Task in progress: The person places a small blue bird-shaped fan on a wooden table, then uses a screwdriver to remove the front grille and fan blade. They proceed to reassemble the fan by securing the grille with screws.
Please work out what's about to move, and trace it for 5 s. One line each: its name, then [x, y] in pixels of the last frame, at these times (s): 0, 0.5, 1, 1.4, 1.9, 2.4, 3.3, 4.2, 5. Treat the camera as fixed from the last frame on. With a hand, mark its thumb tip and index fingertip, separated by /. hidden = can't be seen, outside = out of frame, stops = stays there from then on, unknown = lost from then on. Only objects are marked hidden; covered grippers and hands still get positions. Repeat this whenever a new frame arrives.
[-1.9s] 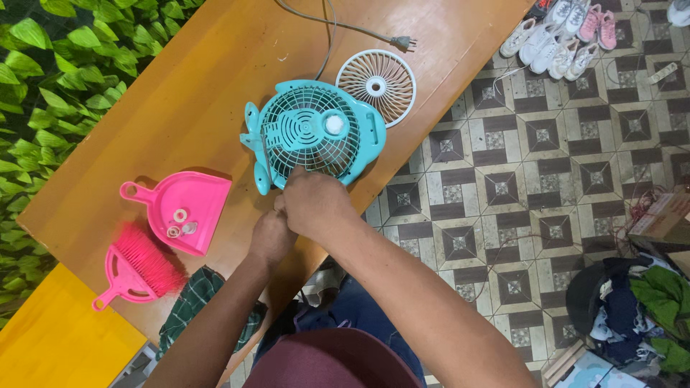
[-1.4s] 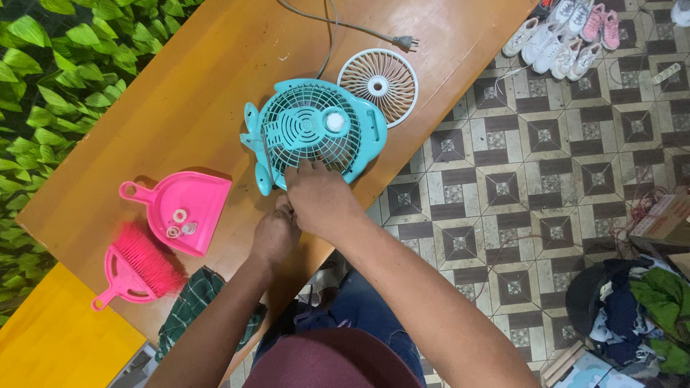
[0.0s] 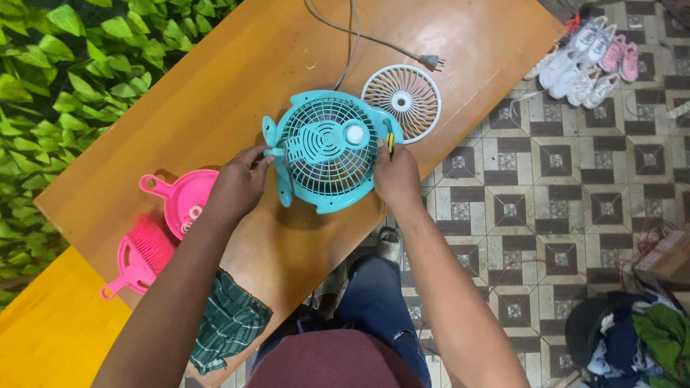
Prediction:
small turquoise fan: [328, 149] [310, 139] [291, 139] [292, 140] [301, 137] [283, 160] [280, 162] stops
yellow and black screwdriver: [390, 142] [354, 102] [319, 95] [333, 107] [334, 177] [310, 202] [310, 217] hidden hidden
left hand: [270, 159]/[267, 148] [282, 184]/[270, 177] [284, 193]/[271, 192] [285, 193]/[273, 191] [296, 192]/[284, 190] [277, 216]/[267, 219] [276, 218]/[264, 216] [276, 219]/[264, 215] [285, 216]/[275, 215]
right hand: [381, 141]/[384, 155] [346, 101]/[356, 115] [312, 98]/[328, 109] [325, 118]/[332, 127] [323, 186]/[330, 179] [303, 212]/[305, 204] [304, 225]/[310, 215] [308, 231]/[297, 214] [314, 225]/[316, 209]

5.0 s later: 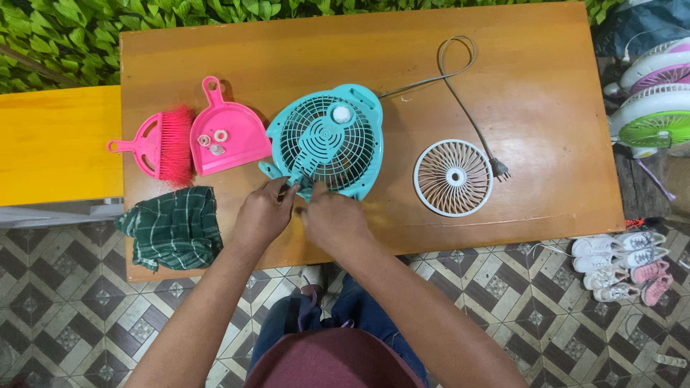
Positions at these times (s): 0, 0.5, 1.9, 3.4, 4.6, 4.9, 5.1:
small turquoise fan: [326, 143] [342, 143] [355, 151] stops
left hand: [296, 188]/[289, 181] [334, 203]/[330, 198] [321, 191]/[311, 197] [308, 169]/[313, 176] stops
right hand: [311, 214]/[323, 204] [351, 206]/[366, 196] [424, 180]/[433, 176] [381, 224]/[388, 211] [376, 224]/[386, 210] [375, 218]/[384, 210] [368, 223]/[386, 214]

